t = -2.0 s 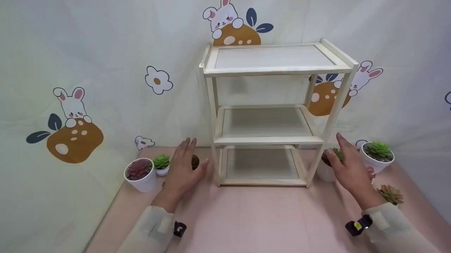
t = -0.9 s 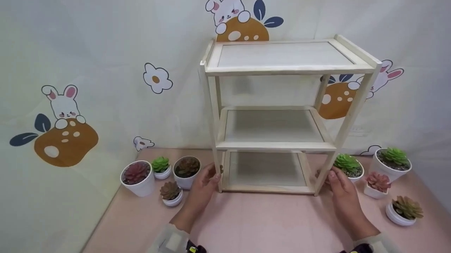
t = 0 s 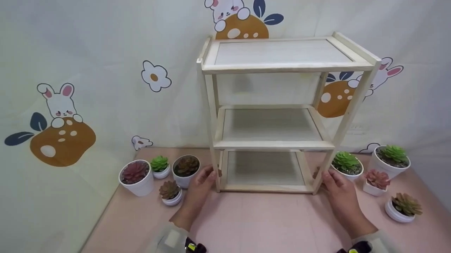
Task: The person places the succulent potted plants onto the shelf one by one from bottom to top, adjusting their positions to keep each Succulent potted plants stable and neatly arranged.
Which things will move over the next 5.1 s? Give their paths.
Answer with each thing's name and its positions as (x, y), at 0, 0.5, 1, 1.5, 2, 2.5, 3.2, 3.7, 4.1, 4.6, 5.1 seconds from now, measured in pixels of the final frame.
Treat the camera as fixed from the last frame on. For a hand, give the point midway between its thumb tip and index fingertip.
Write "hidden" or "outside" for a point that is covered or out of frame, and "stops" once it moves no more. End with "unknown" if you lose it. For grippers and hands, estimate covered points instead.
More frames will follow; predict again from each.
right hand: (320, 173) (319, 174) (318, 175) (317, 175) (318, 175) (320, 174) (355, 178) (391, 183) (413, 189) (433, 195) (421, 200)

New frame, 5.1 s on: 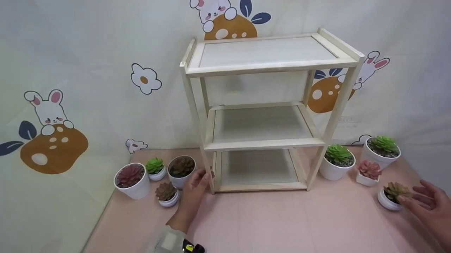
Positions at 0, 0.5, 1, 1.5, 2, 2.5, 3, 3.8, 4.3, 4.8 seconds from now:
right hand: (411, 188) (401, 194) (397, 197) (395, 198) (394, 197) (393, 197) (395, 198) (392, 197) (390, 198) (381, 195)

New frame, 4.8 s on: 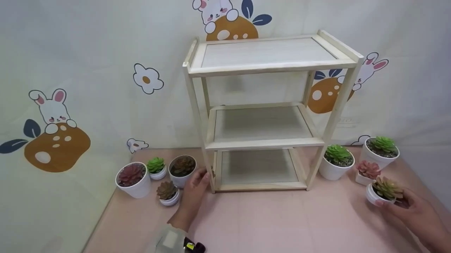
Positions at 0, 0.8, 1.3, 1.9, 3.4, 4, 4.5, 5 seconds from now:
yellow-brown succulent in small round white pot: (383, 192) (366, 185) (349, 182) (331, 178) (280, 174) (259, 177) (244, 179) (235, 181)
right hand: (380, 195) (359, 189) (344, 183) (328, 181) (276, 179) (256, 181) (241, 184) (231, 185)

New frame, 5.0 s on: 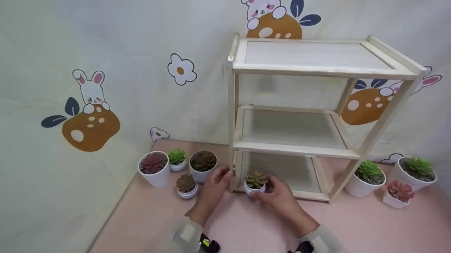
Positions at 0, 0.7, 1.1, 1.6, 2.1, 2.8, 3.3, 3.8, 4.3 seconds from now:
yellow-brown succulent in small round white pot: (255, 183) (252, 183) (252, 181) (252, 178) (251, 177) stops

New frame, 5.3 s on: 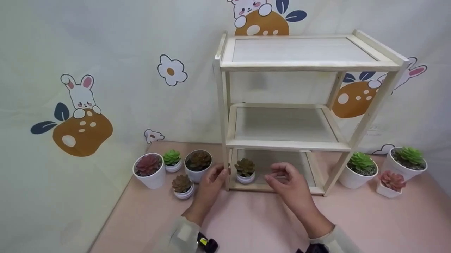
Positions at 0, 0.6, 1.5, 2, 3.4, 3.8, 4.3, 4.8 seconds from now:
right hand: (265, 175) (290, 168) (359, 162) (396, 165) (406, 178) (396, 180) (389, 183) (388, 184)

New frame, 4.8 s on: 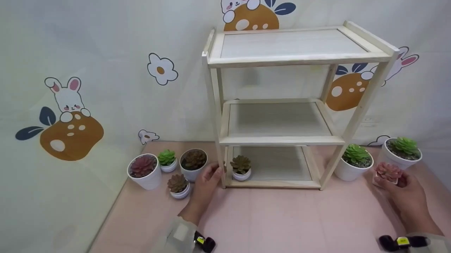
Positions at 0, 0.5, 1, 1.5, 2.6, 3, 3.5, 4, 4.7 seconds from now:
pink succulent in square white pot: (387, 175) (387, 175) (384, 174) (385, 173) (385, 171) (386, 170) (385, 169) (387, 167) (391, 161)
right hand: (383, 175) (381, 176) (382, 177) (382, 177) (383, 175) (383, 174) (383, 172) (382, 169) (385, 165)

